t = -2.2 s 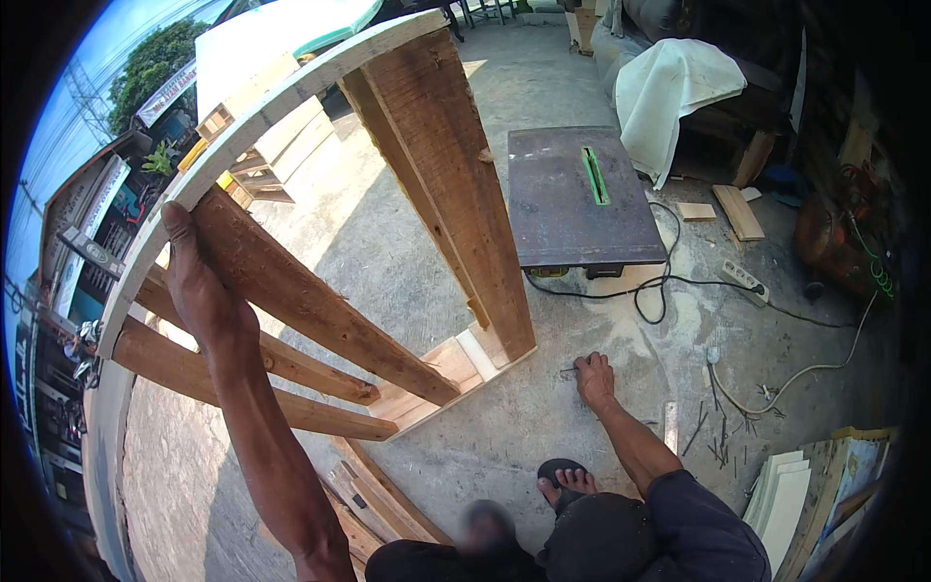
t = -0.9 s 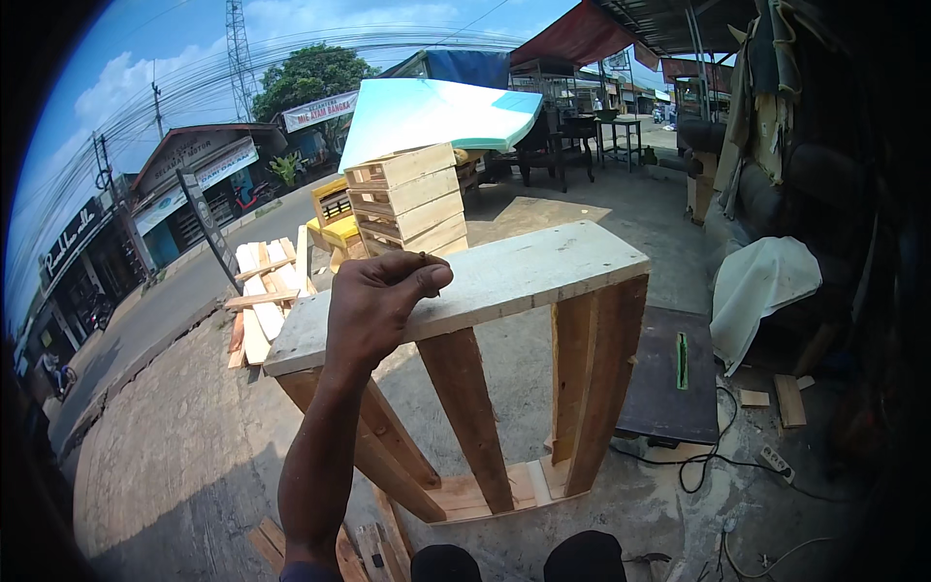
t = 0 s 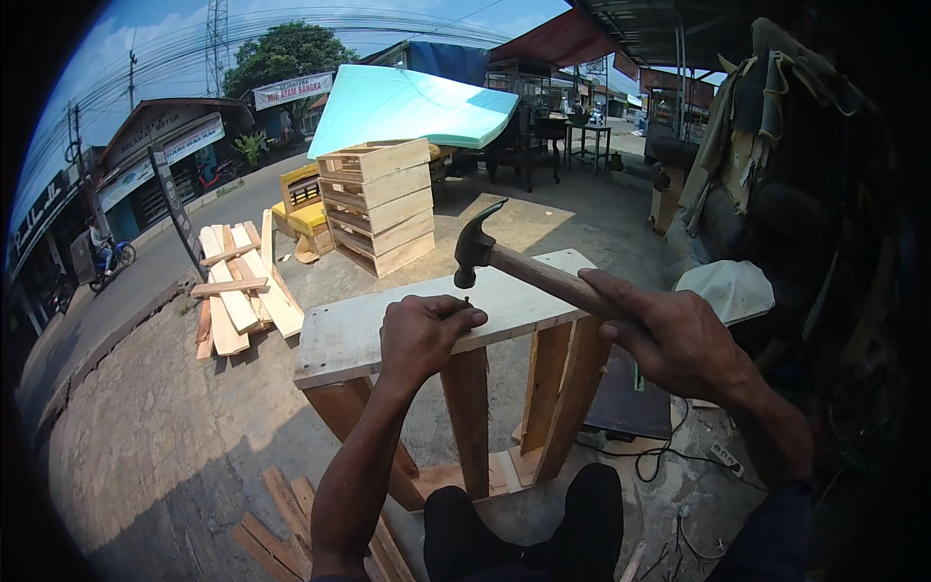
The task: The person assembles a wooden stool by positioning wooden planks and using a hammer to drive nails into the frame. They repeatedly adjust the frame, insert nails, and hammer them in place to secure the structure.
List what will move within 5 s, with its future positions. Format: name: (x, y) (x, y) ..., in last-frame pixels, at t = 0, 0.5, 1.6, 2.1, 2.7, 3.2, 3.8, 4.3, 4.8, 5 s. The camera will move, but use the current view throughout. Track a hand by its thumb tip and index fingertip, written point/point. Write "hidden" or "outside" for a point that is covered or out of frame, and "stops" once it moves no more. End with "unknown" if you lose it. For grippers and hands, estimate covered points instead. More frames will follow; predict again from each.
claw hammer: (538, 276) (558, 264) (541, 310) (666, 87) (598, 341) (621, 571) stops
metal nail: (467, 303) (467, 328) stops
left hand: (479, 315)/(468, 308) (469, 350)/(435, 327) (443, 348)/(462, 362) (433, 350)/(457, 370) (418, 352)/(441, 368) (393, 335)/(376, 324) (377, 348)/(354, 333) (441, 408)/(412, 391) (499, 450)/(484, 433) (537, 468)/(530, 457)
right hand: (611, 330)/(590, 263) (621, 330)/(613, 265) (609, 349)/(595, 295) (632, 275)/(639, 222) (624, 405)/(628, 383) (593, 580)/outside outside outside (666, 567)/(671, 564) (669, 560)/(673, 558)

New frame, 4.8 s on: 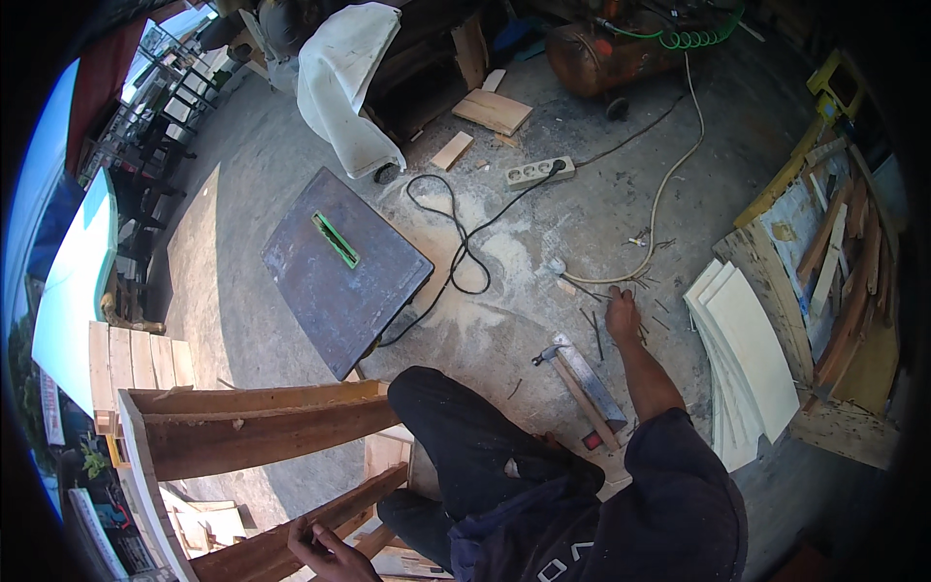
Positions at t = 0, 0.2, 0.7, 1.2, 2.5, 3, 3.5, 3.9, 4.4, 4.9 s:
wooden frame with white top board: (255, 473) (255, 473) (255, 473) (255, 473) (255, 473) (262, 460) stops
claw hammer: (575, 393) (575, 393) (575, 393) (563, 356) hidden hidden hidden hidden hidden (240, 571)
metal nail: hidden hidden (451, 444) outside outside outside stops
left hand: (316, 528)/(301, 522) (348, 504)/(338, 496) (400, 480)/(399, 471) (168, 574)/(170, 565) (173, 550)/(178, 544) outside outside outside/(184, 580) outside/(187, 579) outside/(191, 580)
right hand: (614, 306)/(614, 298) (608, 300)/(610, 294) (462, 440)/(464, 423) (562, 381)/(567, 361) unknown

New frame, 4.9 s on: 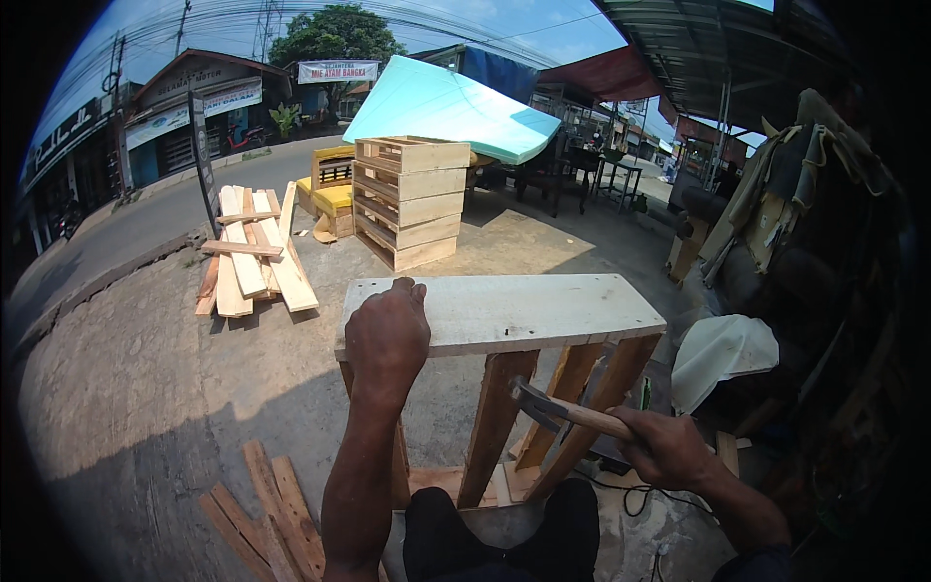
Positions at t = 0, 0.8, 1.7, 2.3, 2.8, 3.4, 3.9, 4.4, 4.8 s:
claw hammer: (585, 416) (592, 238) (580, 219) (531, 215) (532, 214) (520, 203) (518, 209) (502, 205) (550, 199)
left hand: (417, 288)/(408, 295) (419, 286)/(406, 298) (450, 284)/(420, 280) (442, 288)/(419, 285) (441, 289)/(420, 288) (434, 289)/(416, 286) (424, 291)/(403, 288) (438, 291)/(422, 284) (438, 299)/(420, 293)
right hand: (622, 446)/(617, 411) (581, 276)/(586, 253) (556, 250)/(600, 226) (525, 190)/(549, 185) (504, 169)/(528, 162) (515, 106)/(536, 102) (518, 119)/(530, 121) (482, 113)/(511, 94) (540, 115)/(560, 109)

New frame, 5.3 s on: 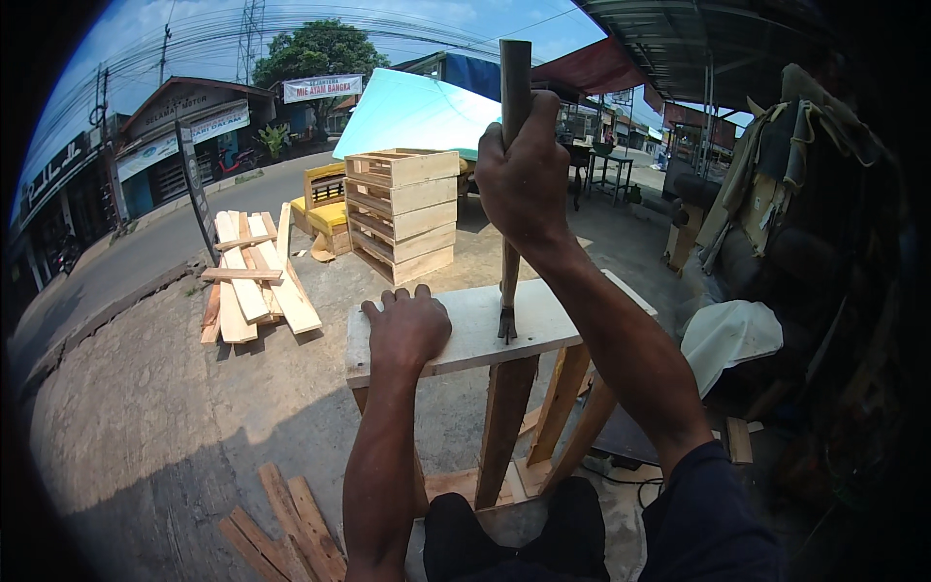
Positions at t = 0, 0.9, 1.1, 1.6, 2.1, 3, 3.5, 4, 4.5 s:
claw hammer: (512, 211) (541, 228) (518, 219) (513, 223) (607, 217) (588, 565) (615, 462) (573, 243) (557, 240)
metal nail: (506, 338) (514, 345) (513, 338) (510, 335) (532, 328) (469, 299) (486, 301) (494, 305) (497, 311)
left hand: (429, 301)/(414, 297) (433, 304)/(418, 303) (432, 308)/(416, 306) (431, 311)/(416, 310) (546, 353)/(534, 351) (496, 313)/(490, 311) (503, 316)/(492, 312) (507, 316)/(495, 313) (510, 321)/(498, 317)
right hand: (491, 134)/(521, 113) (523, 119)/(548, 104) (507, 130)/(531, 122) (498, 144)/(523, 134) (653, 94)/(670, 99) outside (626, 518)/(632, 488) (650, 322)/(623, 259) (638, 306)/(609, 247)

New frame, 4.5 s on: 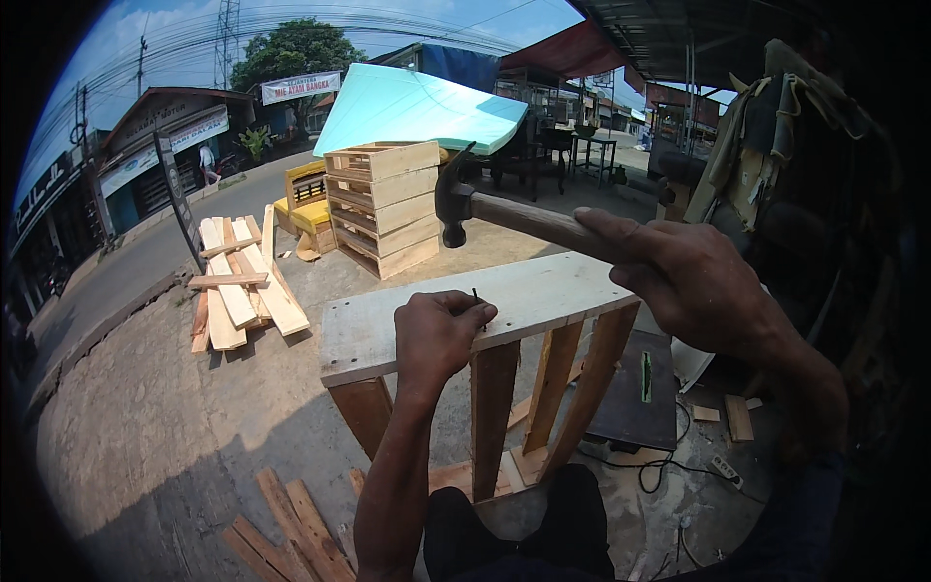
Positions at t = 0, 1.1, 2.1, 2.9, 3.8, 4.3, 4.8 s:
claw hammer: (531, 221) (539, 255) (543, 288) (550, 306) (565, 303) (559, 321) (670, 397)
metal nail: (476, 300) (484, 322) (484, 322) (484, 322) hidden hidden hidden
left hand: (490, 309)/(477, 306) (401, 304)/(408, 278) (407, 306)/(411, 269) (413, 305)/(416, 269) (522, 355)/(506, 341) (518, 355)/(501, 342) (488, 339)/(481, 335)
right hand: (623, 287)/(587, 225) (653, 303)/(600, 247) (640, 314)/(596, 260) (639, 352)/(593, 305) (642, 335)/(605, 286) (629, 367)/(600, 319) (659, 438)/(671, 411)

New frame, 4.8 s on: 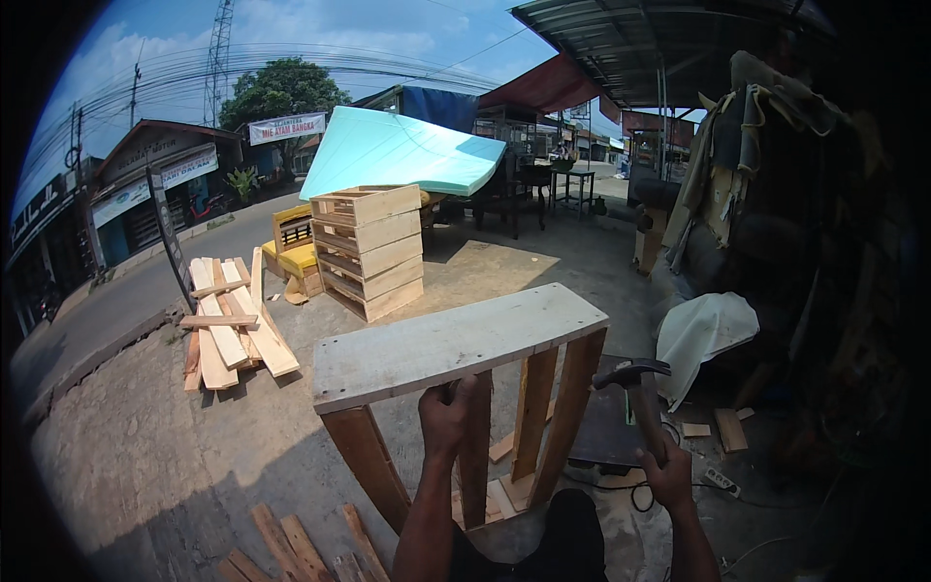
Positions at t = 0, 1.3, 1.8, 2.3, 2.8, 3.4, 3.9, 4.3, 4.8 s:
wooden frame with white top board: (463, 410) (437, 429) (403, 411) (357, 390) (381, 398) (394, 404) (389, 395) stops
short wooden plank: (503, 445) (503, 445) (503, 445) (539, 421) (541, 355) (513, 389) (429, 418) (427, 420) (418, 413)
left hand: (464, 372)/(459, 369) (328, 316)/(366, 321) (194, 394)/(207, 388) (153, 325)/(168, 347) (184, 334)/(202, 363) (233, 341)/(249, 363) (235, 342)/(256, 366) (282, 450)/(292, 436) (351, 348)/(380, 349)
right hand: (639, 454)/(649, 428) (523, 464)/(504, 456) (426, 519)/(414, 511) (508, 450)/(505, 439) (525, 355)/(538, 338) (483, 390)/(523, 352) (404, 404)/(431, 369) (403, 406)/(429, 366) (393, 396)/(418, 357)

